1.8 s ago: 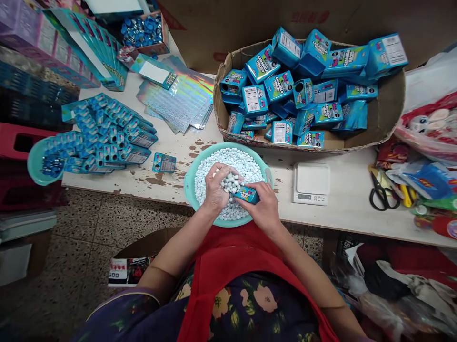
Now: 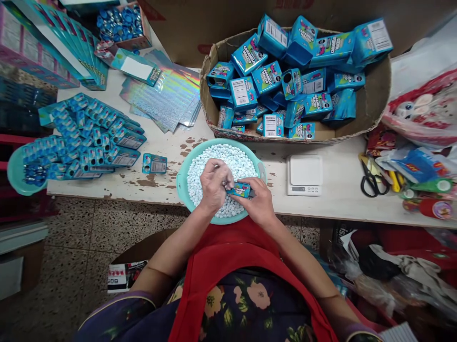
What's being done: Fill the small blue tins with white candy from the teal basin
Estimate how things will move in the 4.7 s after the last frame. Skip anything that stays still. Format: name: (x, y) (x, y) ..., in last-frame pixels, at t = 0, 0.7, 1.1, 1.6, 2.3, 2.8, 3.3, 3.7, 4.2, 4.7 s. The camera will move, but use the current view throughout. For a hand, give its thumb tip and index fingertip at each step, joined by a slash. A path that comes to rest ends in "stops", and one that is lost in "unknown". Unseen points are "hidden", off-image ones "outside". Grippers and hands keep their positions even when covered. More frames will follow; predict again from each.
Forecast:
small blue candy tin: (240, 189) (256, 195) (235, 195) (237, 193) (243, 192) (241, 192) (253, 195) (243, 191) (240, 192) (246, 190)
left hand: (223, 164)/(221, 168) (235, 174)/(232, 175) (215, 168)/(215, 173) (225, 165)/(223, 175) (225, 162)/(227, 171) (227, 164)/(229, 173) (240, 174)/(235, 175) (218, 166)/(223, 171) (218, 161)/(221, 180) (225, 161)/(226, 168)
right hand: (233, 194)/(238, 183) (250, 201)/(257, 189) (230, 198)/(233, 187) (230, 196)/(234, 185) (234, 195)/(239, 183) (233, 196)/(238, 184) (248, 201)/(255, 189) (236, 196)/(242, 185) (232, 195)/(235, 184) (240, 195)/(246, 183)

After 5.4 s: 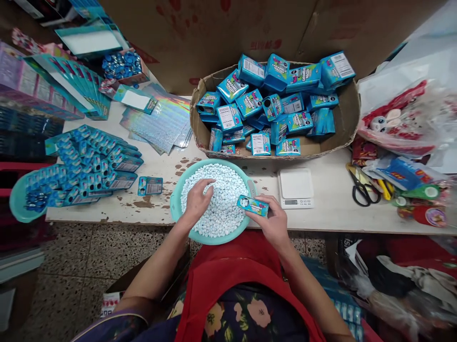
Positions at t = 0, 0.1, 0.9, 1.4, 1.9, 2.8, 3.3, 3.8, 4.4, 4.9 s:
small blue candy tin: (253, 205) (268, 204) (310, 184) (310, 184) (310, 184) (260, 198) (228, 198) (163, 166) stops
small blue candy tin: (229, 117) (229, 117) (236, 169) (256, 219) (272, 207) (258, 211) (258, 211) (258, 211) (266, 216) (263, 212)
left hand: (213, 185)/(218, 179) (217, 166)/(219, 159) (234, 175)/(227, 160) (256, 224)/(256, 207) (234, 193)/(233, 187) (234, 174)/(246, 179) (225, 207)/(224, 183) (165, 164)/(155, 161) (216, 189)/(208, 182) (220, 187)/(218, 186)
right hand: (248, 211)/(255, 199) (262, 209)/(270, 196) (288, 212)/(305, 198) (250, 229)/(266, 204) (259, 208)/(282, 199) (264, 204)/(264, 193) (234, 204)/(238, 188) (287, 203)/(290, 192) (272, 219)/(279, 208) (258, 218)/(272, 201)

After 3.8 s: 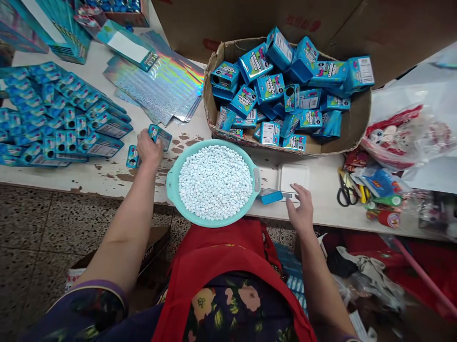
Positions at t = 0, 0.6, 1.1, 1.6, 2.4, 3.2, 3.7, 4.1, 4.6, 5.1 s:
small blue candy tin: (272, 198) (266, 205) (267, 201) (271, 209) (235, 195) (237, 193) (243, 195) (251, 197) (233, 196) (235, 195)
left hand: (162, 135)/(151, 130) (218, 173)/(209, 164) (223, 171)/(221, 170) (212, 159)/(217, 164) (221, 163)/(220, 169) (226, 163)/(226, 170) (215, 156)/(219, 159) (236, 182)/(232, 182) (218, 168)/(219, 175) (225, 166)/(222, 173)
right hand: (288, 196)/(292, 185) (267, 209)/(273, 200) (255, 206)/(269, 192) (272, 208)/(267, 185) (226, 196)/(234, 187) (226, 197)/(235, 186) (235, 200)/(245, 187) (245, 201)/(254, 190) (226, 199)/(233, 188) (226, 199)/(234, 187)

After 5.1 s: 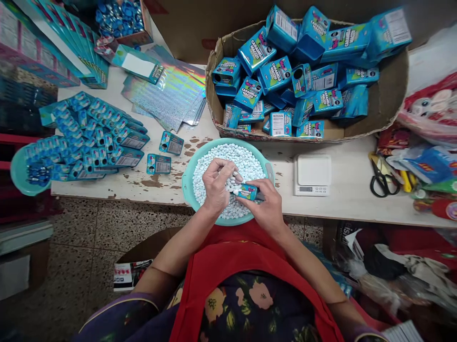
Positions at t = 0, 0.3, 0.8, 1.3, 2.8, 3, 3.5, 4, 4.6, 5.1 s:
small blue candy tin: (246, 192) (247, 190) (248, 192) (247, 191) (324, 169) (324, 169) (272, 188) (266, 184) (269, 181) (301, 182)
left hand: (232, 163)/(230, 170) (234, 161)/(232, 167) (236, 161)/(235, 168) (231, 155)/(225, 165) (240, 159)/(238, 164) (233, 150)/(233, 162) (260, 148)/(257, 169) (254, 147)/(250, 172) (267, 145)/(262, 167) (249, 156)/(245, 164)
right hand: (238, 196)/(245, 184) (240, 194)/(247, 182) (240, 195)/(248, 183) (244, 198)/(252, 184) (339, 196)/(343, 194) (326, 181)/(345, 174) (270, 194)/(277, 179) (263, 190)/(271, 176) (268, 185)/(273, 174) (299, 186)/(307, 175)

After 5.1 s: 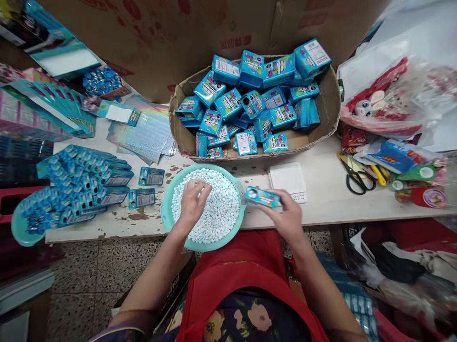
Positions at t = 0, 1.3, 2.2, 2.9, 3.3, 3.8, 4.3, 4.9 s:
small blue candy tin: (264, 198) (301, 179) (284, 179) (236, 211) (231, 209) (172, 194) (159, 182) (159, 181)
small blue candy tin: (211, 123) (274, 224) (270, 205) hidden hidden (237, 212) (266, 205) (264, 225)
left hand: (206, 183)/(206, 190) (268, 236)/(268, 218) (283, 187)/(284, 173) (210, 189)/(220, 190) (207, 193)/(214, 192) (169, 203)/(159, 188) (158, 186)/(149, 180) (207, 191)/(200, 188)
right hand: (259, 203)/(267, 191) (279, 223)/(280, 211) (265, 212)/(279, 199) (238, 220)/(240, 207) (232, 218)/(236, 205) (239, 200)/(246, 179) (284, 207)/(263, 202) (263, 231)/(266, 221)

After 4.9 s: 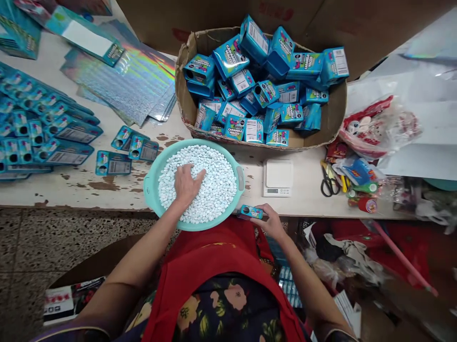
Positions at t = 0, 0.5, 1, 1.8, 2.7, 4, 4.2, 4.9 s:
small blue candy tin: (252, 213) (252, 200) (252, 200) (252, 200) (253, 201) (251, 214) (259, 207) (215, 199)
left hand: (202, 172)/(193, 167) (202, 169)/(197, 167) (202, 168)/(196, 167) (202, 168)/(196, 167) (203, 168)/(198, 170) (190, 166)/(192, 170) (192, 167)/(193, 171) (189, 172)/(190, 177)
right hand: (252, 218)/(255, 209) (269, 203)/(275, 195) (271, 198)/(277, 193) (274, 201)/(279, 197) (249, 211)/(261, 196) (249, 217)/(248, 204) (256, 214)/(264, 201) (209, 207)/(211, 194)

